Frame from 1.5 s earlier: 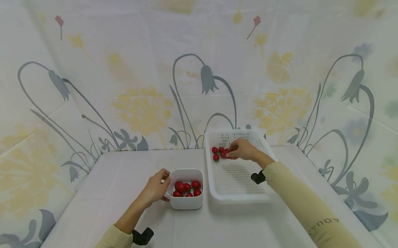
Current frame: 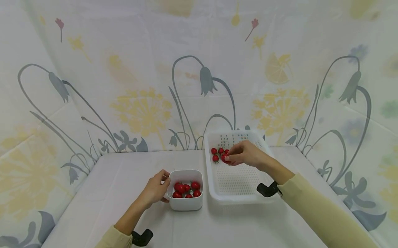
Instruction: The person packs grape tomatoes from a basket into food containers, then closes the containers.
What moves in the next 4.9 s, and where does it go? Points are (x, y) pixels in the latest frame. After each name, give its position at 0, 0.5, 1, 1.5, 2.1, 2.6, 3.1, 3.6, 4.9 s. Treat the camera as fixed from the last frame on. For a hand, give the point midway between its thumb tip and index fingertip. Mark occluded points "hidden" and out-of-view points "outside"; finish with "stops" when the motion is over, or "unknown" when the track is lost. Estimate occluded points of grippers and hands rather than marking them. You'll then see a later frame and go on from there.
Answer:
red grape tomato: (226, 159) (220, 163) (214, 168) (202, 174) (189, 178) (181, 179) (179, 181) (179, 183) (181, 184)
right hand: (228, 158) (223, 163) (218, 169) (205, 174) (191, 178) (182, 179) (181, 182) (181, 184) (207, 154)

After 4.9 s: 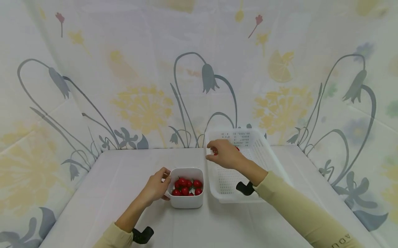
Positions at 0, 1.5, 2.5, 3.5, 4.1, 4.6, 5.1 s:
red grape tomato: hidden (216, 157) (216, 157) (215, 158) (215, 159) (214, 160) (210, 163)
right hand: (208, 153) (218, 155) (217, 156) (217, 157) (217, 157) (216, 159) (212, 161)

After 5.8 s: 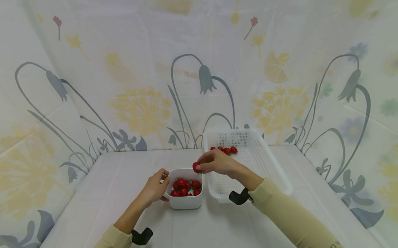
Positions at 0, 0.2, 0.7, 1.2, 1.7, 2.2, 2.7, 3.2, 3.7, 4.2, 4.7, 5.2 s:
red grape tomato: (197, 167) (193, 168) (187, 171) (182, 174) (178, 179) (176, 183) stops
right hand: (199, 166) (195, 167) (189, 170) (184, 173) (179, 178) (178, 183) (177, 186) (174, 188) (174, 188) (177, 187) (186, 182) (202, 172)

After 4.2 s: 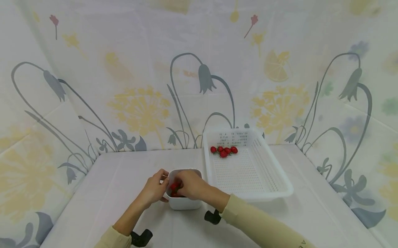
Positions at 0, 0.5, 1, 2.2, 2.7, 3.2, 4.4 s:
right hand: (177, 187) (186, 183) (202, 173) (225, 151) (224, 154) (224, 156) (220, 158)

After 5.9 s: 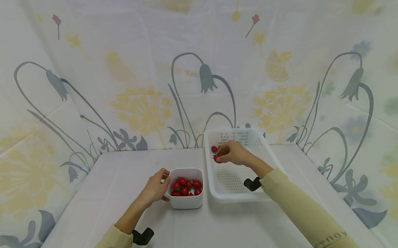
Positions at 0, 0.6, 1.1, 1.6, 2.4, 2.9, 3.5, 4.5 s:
red grape tomato: (217, 158) (213, 161) (204, 167) (191, 176) (183, 184) (179, 189) hidden hidden
right hand: (218, 159) (215, 161) (205, 167) (193, 176) (184, 184) (180, 191) (180, 194) (209, 163)

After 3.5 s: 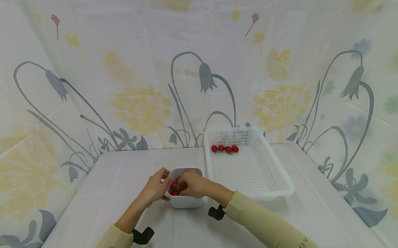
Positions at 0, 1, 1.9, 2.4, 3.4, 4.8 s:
red grape tomato: (228, 149) (228, 149) (228, 149) (228, 149) (228, 149) (229, 158)
right hand: (180, 193) (209, 162) (235, 142) (238, 145) (236, 151) (235, 154)

